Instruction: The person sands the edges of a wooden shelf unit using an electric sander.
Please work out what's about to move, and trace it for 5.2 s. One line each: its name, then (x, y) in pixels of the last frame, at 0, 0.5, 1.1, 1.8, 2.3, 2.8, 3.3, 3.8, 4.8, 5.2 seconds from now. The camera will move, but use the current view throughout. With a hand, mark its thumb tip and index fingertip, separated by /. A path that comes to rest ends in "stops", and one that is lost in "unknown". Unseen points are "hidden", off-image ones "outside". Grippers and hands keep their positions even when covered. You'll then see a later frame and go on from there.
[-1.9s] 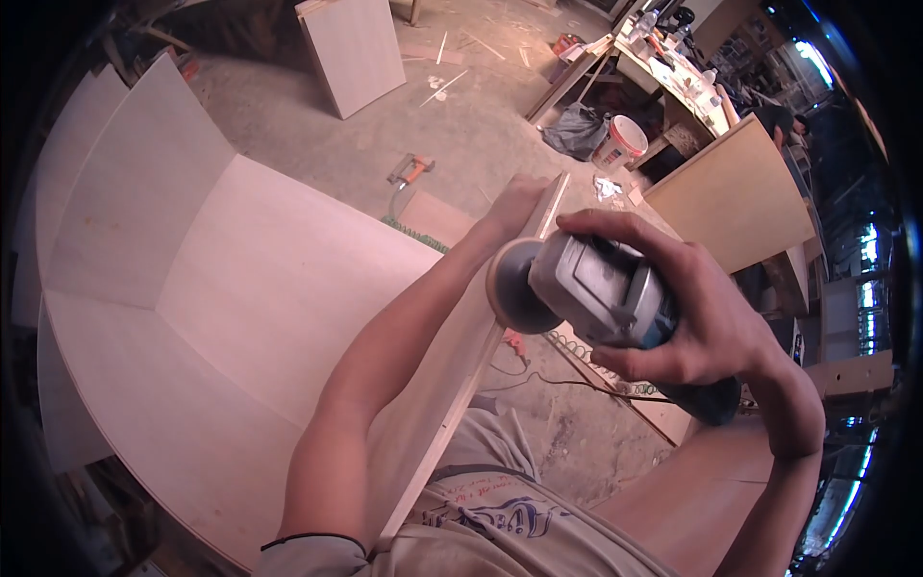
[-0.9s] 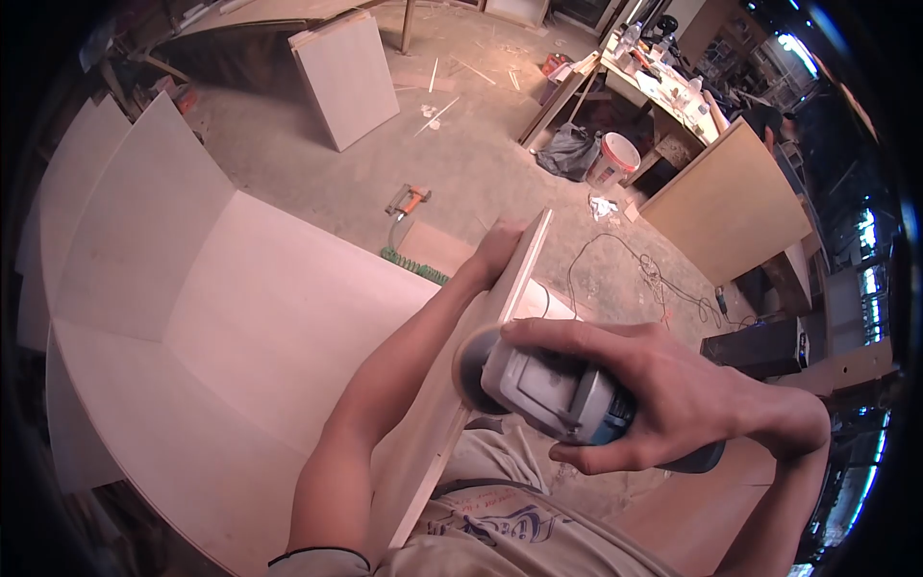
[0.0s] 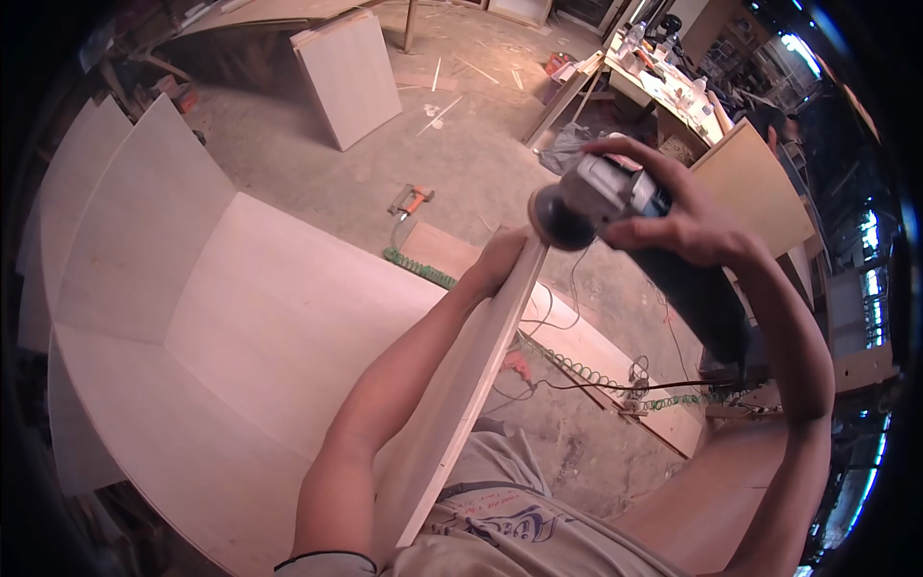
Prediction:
blue and gray electric disc sander: (649, 225) (581, 456) (616, 328) (660, 222) (677, 343) (630, 401) (596, 476) (583, 515) (561, 488) (585, 522)
left hand: (534, 232)/(535, 255) (534, 234)/(537, 248) (547, 252)/(547, 248) (533, 234)/(534, 253) (428, 249)/(405, 209) (499, 576)/(469, 563) outside/(497, 573) outside (541, 538)/(505, 552) (547, 560)/(521, 566)
right hand: (619, 234)/(591, 151) (569, 499)/(517, 389) (604, 381)/(559, 260) (630, 221)/(605, 143) (704, 306)/(697, 272) (647, 370)/(624, 370) (609, 451)/(581, 459) (585, 498)/(568, 500) (559, 474)/(558, 455) (576, 514)/(573, 490)

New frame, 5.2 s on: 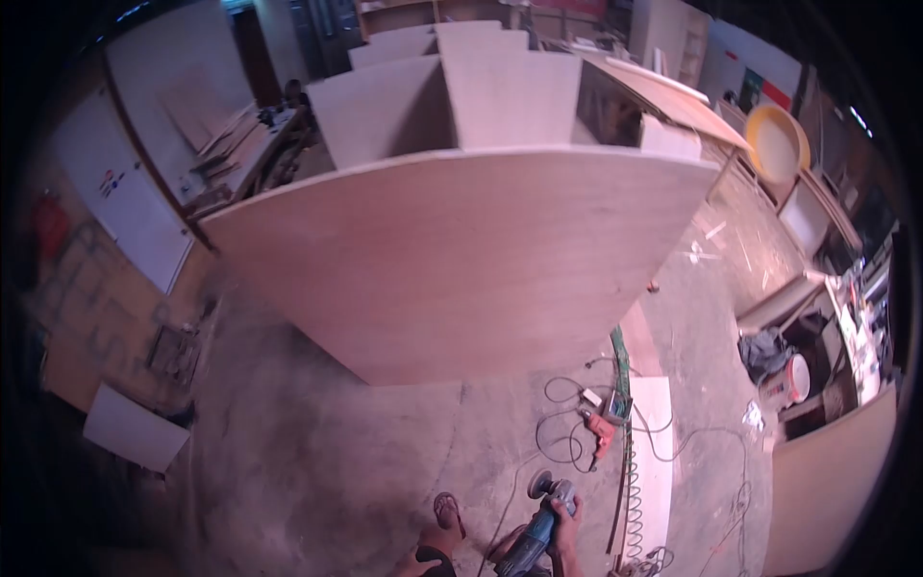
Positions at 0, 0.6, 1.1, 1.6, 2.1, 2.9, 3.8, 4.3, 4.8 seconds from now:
blue and gray electric disc sander: (539, 529) (481, 398) (344, 178) (261, 162) (330, 140) (398, 114) (399, 122) (365, 130) (443, 112)
left hand: (437, 555)/(413, 535) (274, 354)/(268, 335) (263, 229)/(257, 222) (270, 226)/(268, 227) (270, 226)/(267, 225) (270, 228)/(267, 227) (262, 231)/(277, 220) stops
right hand: (554, 499)/(571, 488) (456, 362)/(513, 310) (321, 191)/(366, 136) (245, 174)/(287, 146) (312, 158)/(355, 126) (382, 127)/(437, 100) (378, 144)/(430, 115) (342, 149)/(402, 123) (423, 123)/(486, 104)

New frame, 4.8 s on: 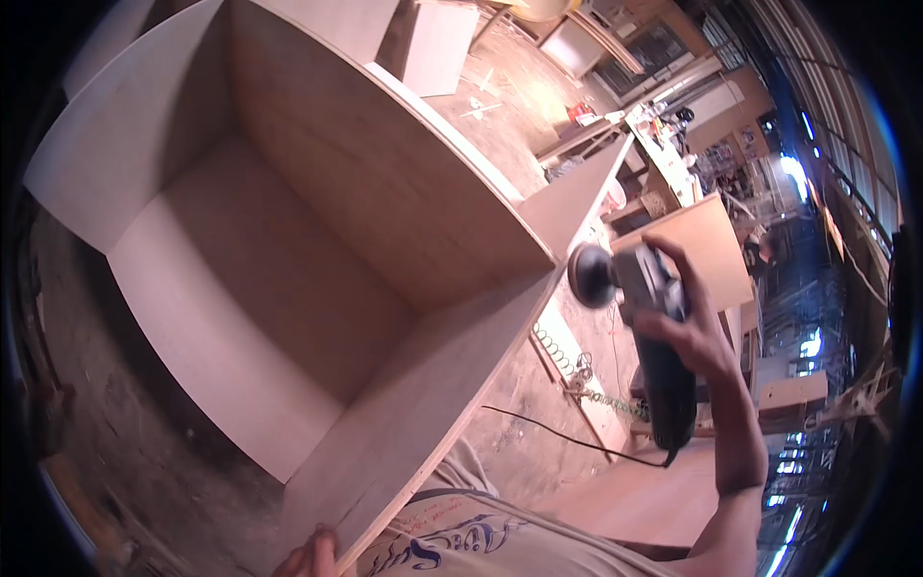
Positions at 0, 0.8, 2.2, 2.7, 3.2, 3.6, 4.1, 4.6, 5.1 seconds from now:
blue and gray electric disc sander: (659, 317) (605, 417) (652, 315) (586, 442) (543, 508) outside outside outside outside
left hand: (343, 552)/(331, 523) (345, 555)/(329, 524) (346, 553)/(325, 527) (343, 537)/(324, 526) outside (322, 568)/(290, 544) (314, 555)/(303, 545) (314, 558)/(308, 552) (326, 562)/(310, 544)
right hand: (636, 333)/(639, 248) (597, 446)/(577, 341) (626, 333)/(625, 249) (589, 426)/(619, 388) (550, 495)/(581, 456) outside/(530, 525) outside outside outside

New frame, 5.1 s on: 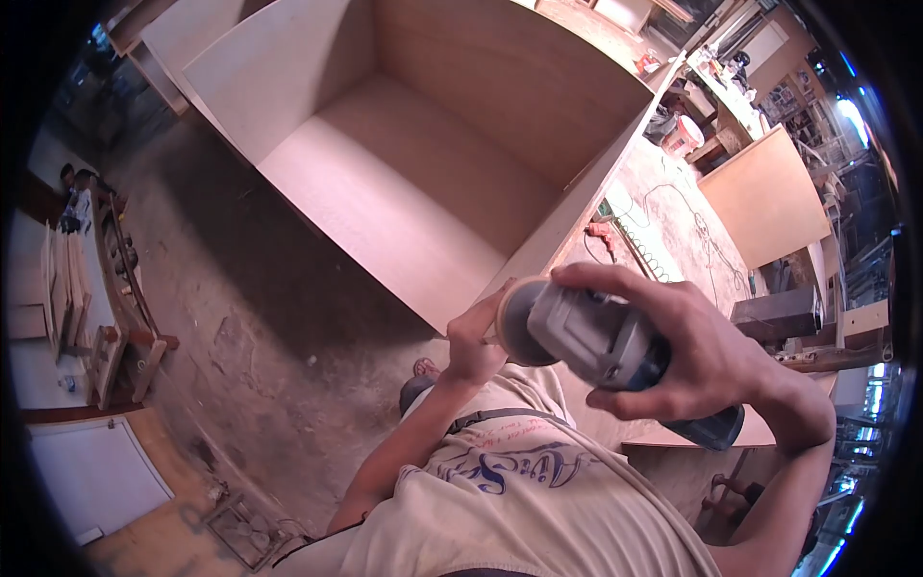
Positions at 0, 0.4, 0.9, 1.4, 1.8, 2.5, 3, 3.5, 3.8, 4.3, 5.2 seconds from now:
blue and gray electric disc sander: (620, 351) (619, 340) (666, 262) (650, 287) (673, 230) (696, 164) (689, 162) (698, 131) (678, 144) (703, 106) (705, 101)
left hand: (522, 320)/(515, 284) (522, 321)/(515, 281) (514, 308)/(513, 284) (513, 320)/(510, 288) (502, 330)/(502, 294) (541, 320)/(508, 261) (544, 292)/(530, 264) (530, 305)/(517, 274) (532, 299)/(515, 281) (550, 297)/(516, 274) (534, 323)/(508, 292)
right hand: (606, 397)/(568, 273) (609, 386)/(568, 270) (646, 291)/(620, 190) (640, 332)/(603, 221) (666, 267)/(632, 174) (692, 186)/(663, 120) (690, 193)/(656, 126) (696, 150)/(667, 100) (693, 179)/(650, 117) (693, 110)/(679, 76) (694, 103)/(678, 72)

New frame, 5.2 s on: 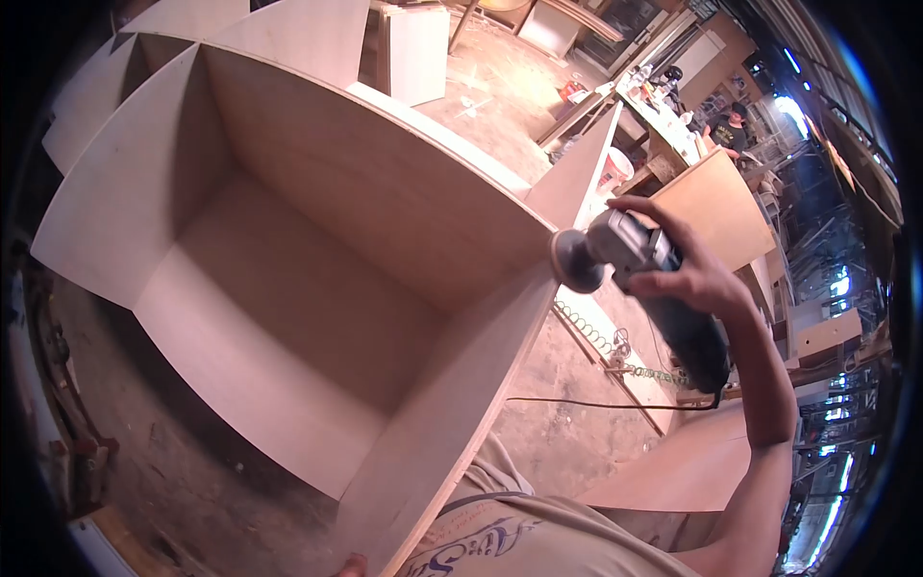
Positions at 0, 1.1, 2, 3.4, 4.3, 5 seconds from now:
blue and gray electric disc sander: (656, 274) (522, 526) (543, 499) (616, 456) (601, 299) (550, 411)
left hand: outside/(355, 559) (549, 250)/(561, 190) outside (354, 530)/(326, 516) (358, 546)/(345, 514) (358, 543)/(343, 510)
right hand: (635, 285)/(614, 204) (567, 513)/(547, 495) (564, 482)/(550, 477) (578, 499)/(580, 376) (579, 333)/(555, 226) (552, 472)/(503, 345)

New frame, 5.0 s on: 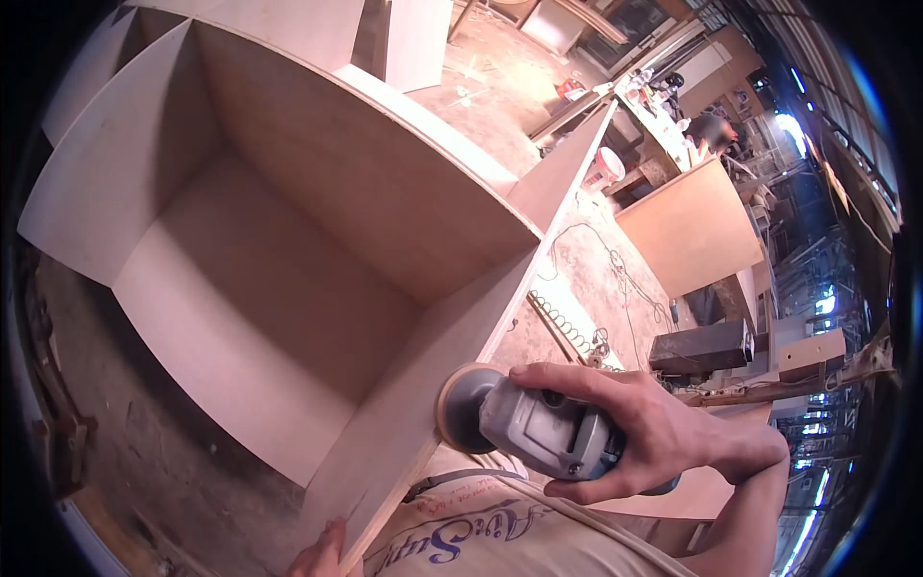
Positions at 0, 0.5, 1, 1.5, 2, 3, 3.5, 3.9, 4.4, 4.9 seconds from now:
blue and gray electric disc sander: (565, 433) (626, 292) (652, 338) (477, 575) (548, 468) (644, 256) (589, 357) (641, 259) (597, 347) (670, 250)
left hand: (354, 551)/(338, 518) (353, 560)/(336, 519) (358, 546)/(341, 525) (363, 550)/(343, 525) (359, 550)/(341, 524) (388, 557)/(339, 524) (381, 555)/(337, 524) (377, 557)/(338, 525) (376, 550)/(340, 524) (359, 545)/(330, 525)
right hand: (562, 490)/(522, 368) (604, 324)/(586, 222) (631, 370)/(621, 231) outside/(407, 525) (546, 511)/(489, 412) (634, 282)/(619, 199) (594, 413)/(557, 300) (624, 274)/(607, 195) (600, 397)/(564, 285) (659, 229)/(658, 186)

